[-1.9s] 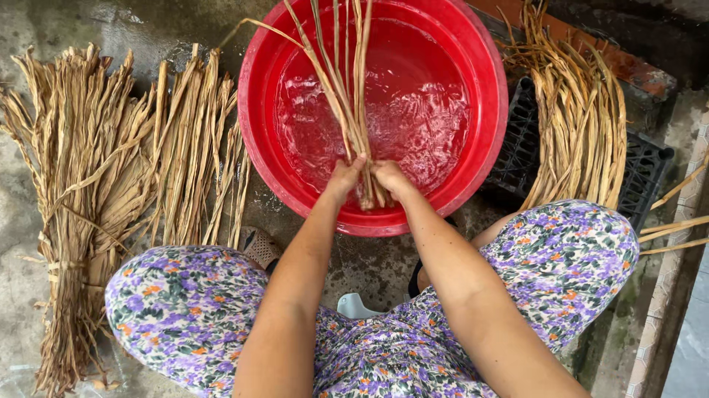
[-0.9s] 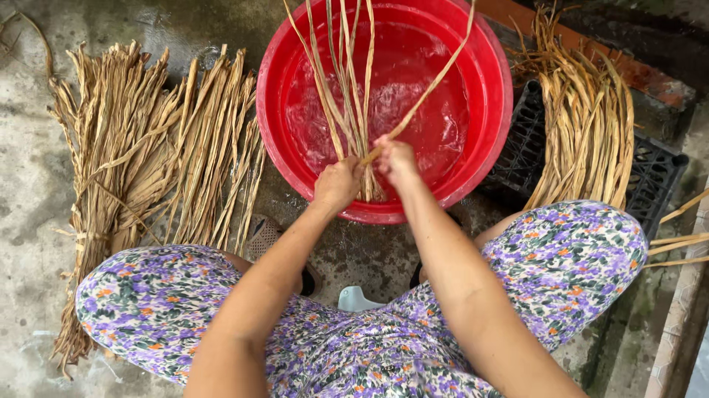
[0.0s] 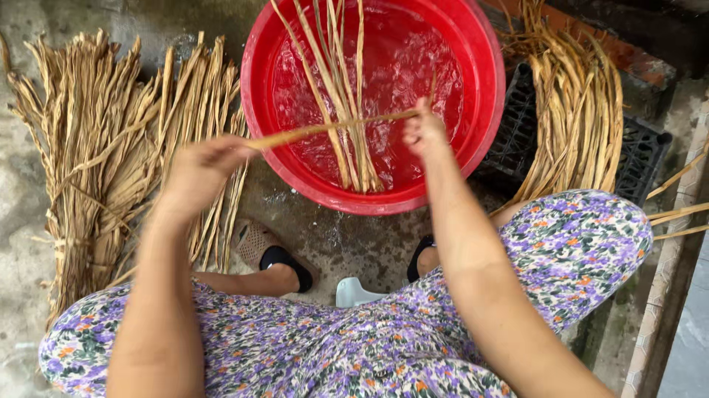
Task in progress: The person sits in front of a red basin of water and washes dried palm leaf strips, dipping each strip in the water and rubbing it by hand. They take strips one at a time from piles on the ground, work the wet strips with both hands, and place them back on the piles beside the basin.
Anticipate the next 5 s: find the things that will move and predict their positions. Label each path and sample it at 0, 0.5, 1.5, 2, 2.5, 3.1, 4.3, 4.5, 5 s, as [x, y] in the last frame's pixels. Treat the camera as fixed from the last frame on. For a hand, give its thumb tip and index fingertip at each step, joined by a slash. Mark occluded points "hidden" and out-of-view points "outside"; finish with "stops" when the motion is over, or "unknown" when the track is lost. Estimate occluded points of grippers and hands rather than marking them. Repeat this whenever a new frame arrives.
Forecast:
bunch of dried palm leaf strips: [341, 111] [345, 100] [354, 98] [336, 91] [320, 103] [323, 100] [328, 91] [331, 88] [319, 93]
left hand: [251, 154]/[258, 150] [314, 173]/[311, 170] [325, 160]/[325, 159] [330, 146]/[338, 152] [231, 161]/[246, 172] [285, 159]/[295, 172] [316, 151]/[324, 146] [321, 151]/[325, 156] [267, 158]/[270, 177]
right hand: [423, 96]/[411, 111] [321, 136]/[315, 150] [378, 139]/[375, 139] [330, 133]/[329, 136] [457, 93]/[448, 94] [367, 118]/[357, 127] [322, 134]/[321, 137] [328, 130]/[323, 137] [413, 77]/[401, 81]

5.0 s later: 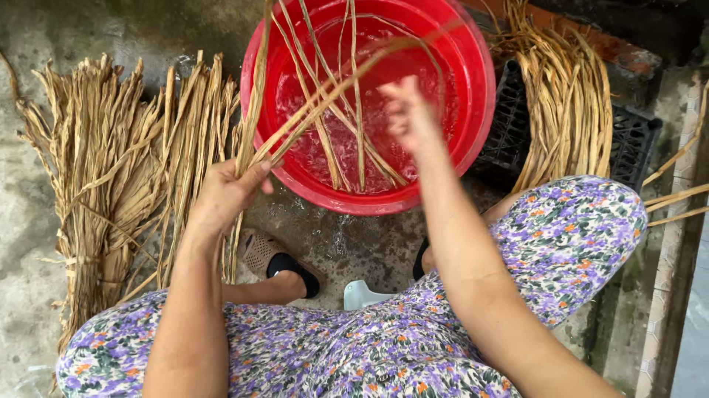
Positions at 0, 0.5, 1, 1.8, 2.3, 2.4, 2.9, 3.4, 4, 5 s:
bunch of dried palm leaf strips: [316, 102] [319, 115] [267, 87] [327, 95] [288, 108] [317, 118] [224, 107] [276, 121] [335, 125] [266, 105]
left hand: [269, 168]/[273, 186] [266, 169]/[276, 183] [267, 155]/[279, 147] [317, 161]/[317, 162] [265, 172]/[267, 179] [291, 176]/[290, 187] [224, 153]/[223, 168] [289, 157]/[284, 164] [324, 172]/[321, 171] [285, 155]/[281, 157]
right hand: [406, 81]/[394, 86] [397, 100]/[393, 103] [354, 154]/[360, 155] [333, 137]/[331, 140] [387, 99]/[362, 110] [341, 121]/[332, 137] [439, 96]/[415, 103] [377, 135]/[376, 137] [367, 117]/[364, 123] [376, 148]/[377, 151]

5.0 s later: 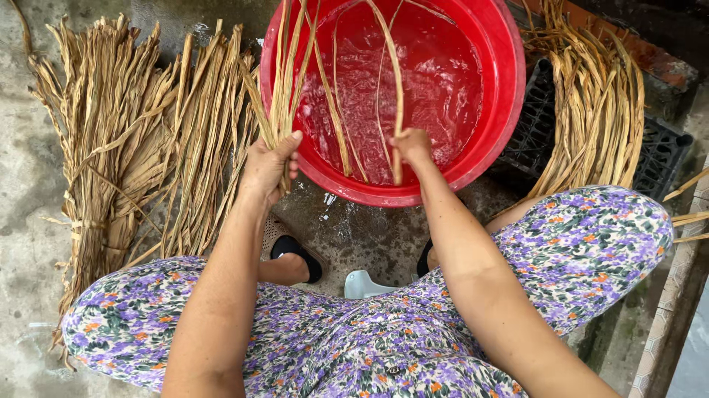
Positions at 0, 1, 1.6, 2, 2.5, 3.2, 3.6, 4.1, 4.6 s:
bunch of dried palm leaf strips: [282, 83] [309, 97] [311, 91] [150, 72] [290, 91] [322, 83] [148, 56] [263, 95] [303, 91]
left hand: [298, 136]/[294, 139] [270, 167]/[276, 162] [277, 162]/[281, 159] [181, 145]/[182, 129] [303, 147]/[306, 145] [310, 154]/[308, 134] [179, 126]/[179, 127] [292, 130]/[292, 132] [321, 144]/[319, 142]
right hand: [389, 138]/[390, 142] [465, 88]/[449, 96] [390, 102]/[377, 113] [477, 80]/[459, 85] [397, 134]/[399, 138] [391, 113]/[380, 118] [480, 87]/[468, 87] [327, 152]/[327, 152] [339, 148]/[335, 152]

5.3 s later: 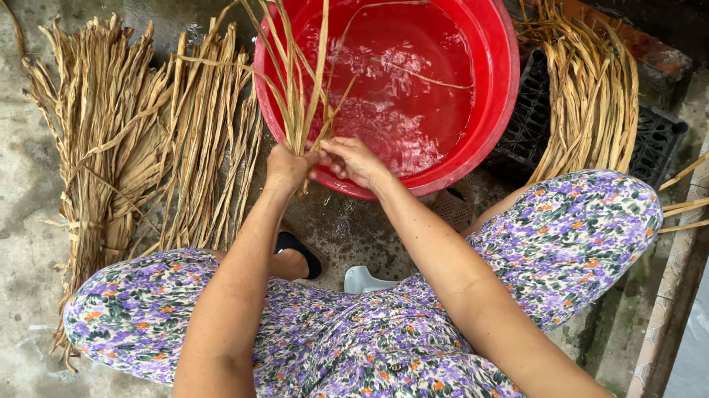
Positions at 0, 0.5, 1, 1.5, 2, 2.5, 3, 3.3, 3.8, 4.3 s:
bunch of dried palm leaf strips: [299, 88] [337, 97] [192, 57] [375, 103] [351, 151] [285, 108] [328, 138] [322, 85] [433, 105] [394, 112]
left hand: [321, 157]/[318, 154] [330, 168]/[321, 181] [213, 123]/[213, 134] [360, 192]/[347, 189] [272, 208]/[269, 217] [284, 154]/[284, 169] [318, 183]/[310, 192] [174, 86]/[261, 94] [266, 123]/[283, 121] [331, 130]/[338, 130]
right hand: [323, 139]/[318, 148] [377, 108]/[370, 108] [475, 87]/[454, 93] [355, 114]/[355, 112] [488, 87]/[457, 81] [358, 104]/[400, 88] [308, 166]/[299, 132] [332, 113]/[329, 110] [417, 122]/[417, 114] [380, 110]/[378, 115]

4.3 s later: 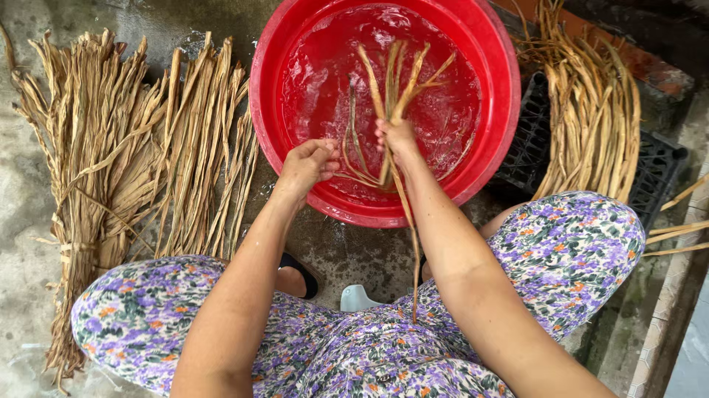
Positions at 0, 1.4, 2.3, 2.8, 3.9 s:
bunch of dried palm leaf strips: [392, 124] [384, 122] [394, 130] [372, 136] [379, 110]
left hand: [329, 144]/[336, 143] [396, 143]/[394, 158] [396, 146]/[394, 170] [379, 143]/[378, 164] [364, 155]/[357, 179]
right hand: [378, 121]/[376, 126] [398, 69]/[392, 74] [419, 51]/[406, 61] [368, 91]/[362, 89] [489, 43]/[485, 33]

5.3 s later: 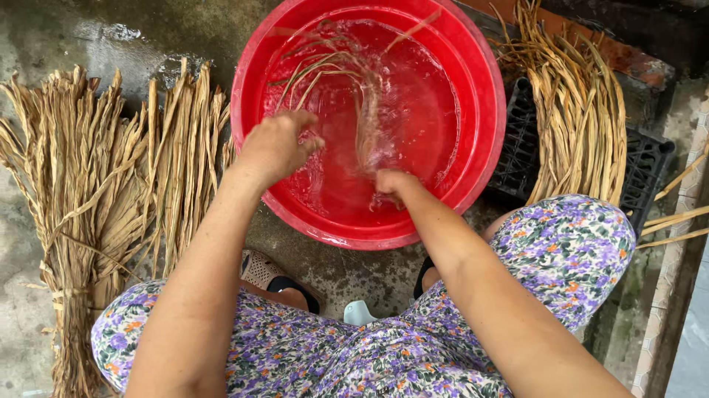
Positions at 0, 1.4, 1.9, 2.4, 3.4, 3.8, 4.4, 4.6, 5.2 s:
bunch of dried palm leaf strips: [366, 116] [672, 184] [576, 168] hidden hidden hidden hidden hidden hidden
bunch of dried palm leaf strips: hidden hidden hidden hidden [230, 197] [236, 192] [167, 161] [81, 154] [286, 81]
right hand: [375, 185]/[375, 185] [637, 211]/[636, 196] [553, 240]/[574, 237] [598, 113]/[610, 78] [492, 167]/[480, 131] [475, 165]/[467, 131] [450, 136]/[443, 105] [444, 133]/[434, 100] [521, 113]/[523, 78]

